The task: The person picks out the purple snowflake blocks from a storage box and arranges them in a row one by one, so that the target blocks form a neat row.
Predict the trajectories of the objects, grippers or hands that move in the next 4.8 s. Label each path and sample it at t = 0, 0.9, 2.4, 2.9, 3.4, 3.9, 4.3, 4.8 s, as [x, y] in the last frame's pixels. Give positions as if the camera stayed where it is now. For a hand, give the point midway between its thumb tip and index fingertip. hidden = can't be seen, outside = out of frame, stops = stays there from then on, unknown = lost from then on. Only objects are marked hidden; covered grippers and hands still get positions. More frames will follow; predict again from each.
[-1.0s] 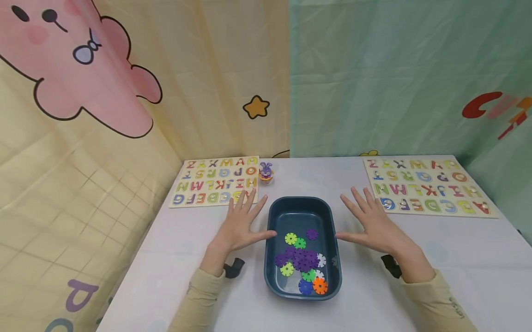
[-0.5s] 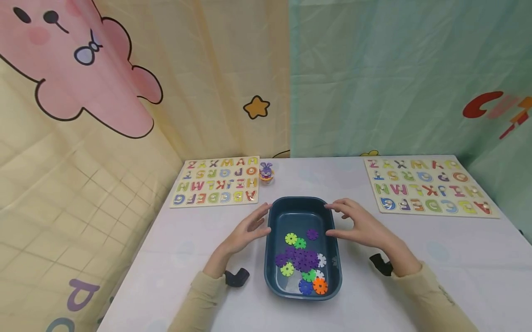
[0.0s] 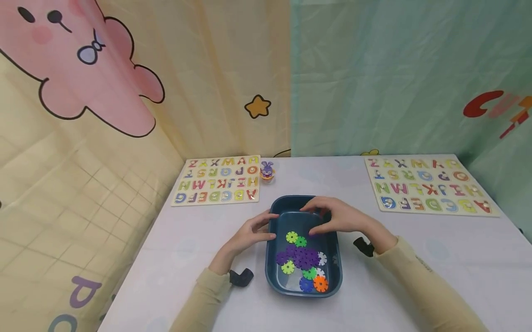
purple snowflake block: [300, 255] [300, 255] [299, 251] [294, 238] [308, 221] [339, 205] [350, 217] [347, 225]
right hand: [304, 224] [295, 253] [298, 253] [292, 240] [305, 224] [339, 207] [349, 219] [346, 227]

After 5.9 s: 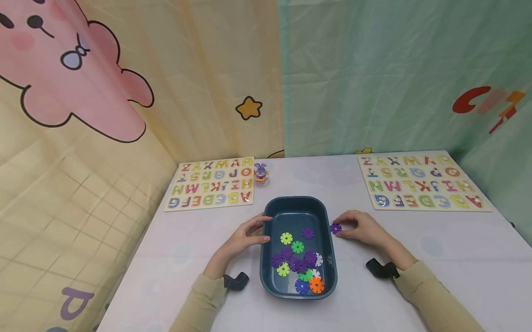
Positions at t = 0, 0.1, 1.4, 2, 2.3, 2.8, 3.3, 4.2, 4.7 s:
right hand: [335, 230] [335, 230] [304, 246] [304, 262] [303, 265] [303, 262] [301, 261] [304, 260] [299, 258]

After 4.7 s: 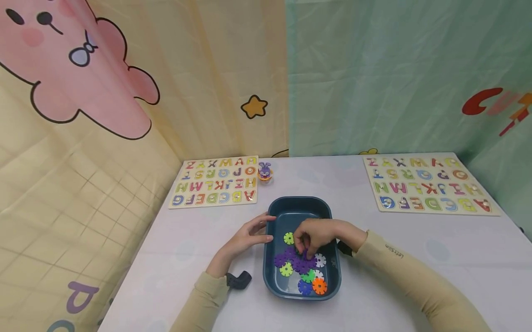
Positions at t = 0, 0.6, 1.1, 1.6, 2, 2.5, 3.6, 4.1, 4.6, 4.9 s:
purple snowflake block: [305, 255] [310, 238] [342, 223] [354, 226] [357, 227] [355, 229] stops
right hand: [303, 258] [308, 240] [341, 223] [354, 228] [357, 230] [355, 232] [353, 233] [352, 228] [332, 216] [313, 226]

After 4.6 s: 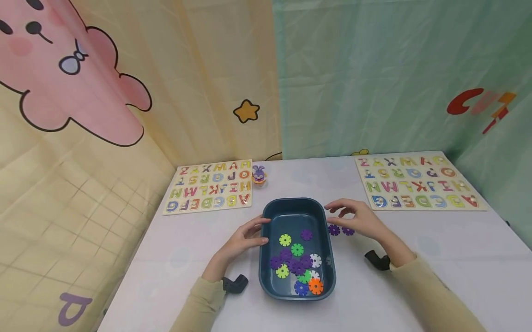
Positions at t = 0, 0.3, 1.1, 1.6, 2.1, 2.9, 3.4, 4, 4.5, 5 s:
purple snowflake block: [307, 235] [307, 235] [307, 235] [304, 236] [303, 234] [302, 233] [301, 231] [297, 223] [325, 210] [359, 215]
right hand: [326, 216] [308, 227] [300, 240] [301, 240] [301, 239] [301, 237] [300, 236] [295, 226] [325, 208] [359, 213]

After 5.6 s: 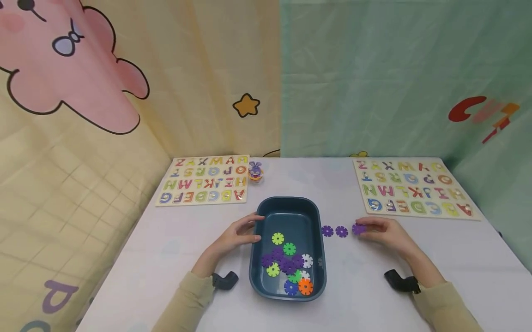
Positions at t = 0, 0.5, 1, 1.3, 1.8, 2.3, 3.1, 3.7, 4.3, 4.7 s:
right hand: [358, 230] [357, 233] [356, 233] [356, 233] [356, 232] [332, 220] [282, 262] [282, 268] [284, 268] [282, 263]

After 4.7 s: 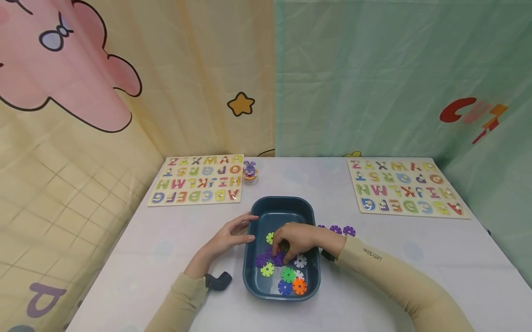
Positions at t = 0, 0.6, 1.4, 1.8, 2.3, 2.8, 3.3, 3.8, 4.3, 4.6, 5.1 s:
purple snowflake block: [279, 259] [275, 251] [303, 229] [330, 217] [356, 218] [362, 229] [365, 232] stops
right hand: [276, 262] [271, 251] [302, 230] [331, 217] [357, 221] [364, 230] [365, 232] [364, 234] [364, 233] [365, 233] [354, 219]

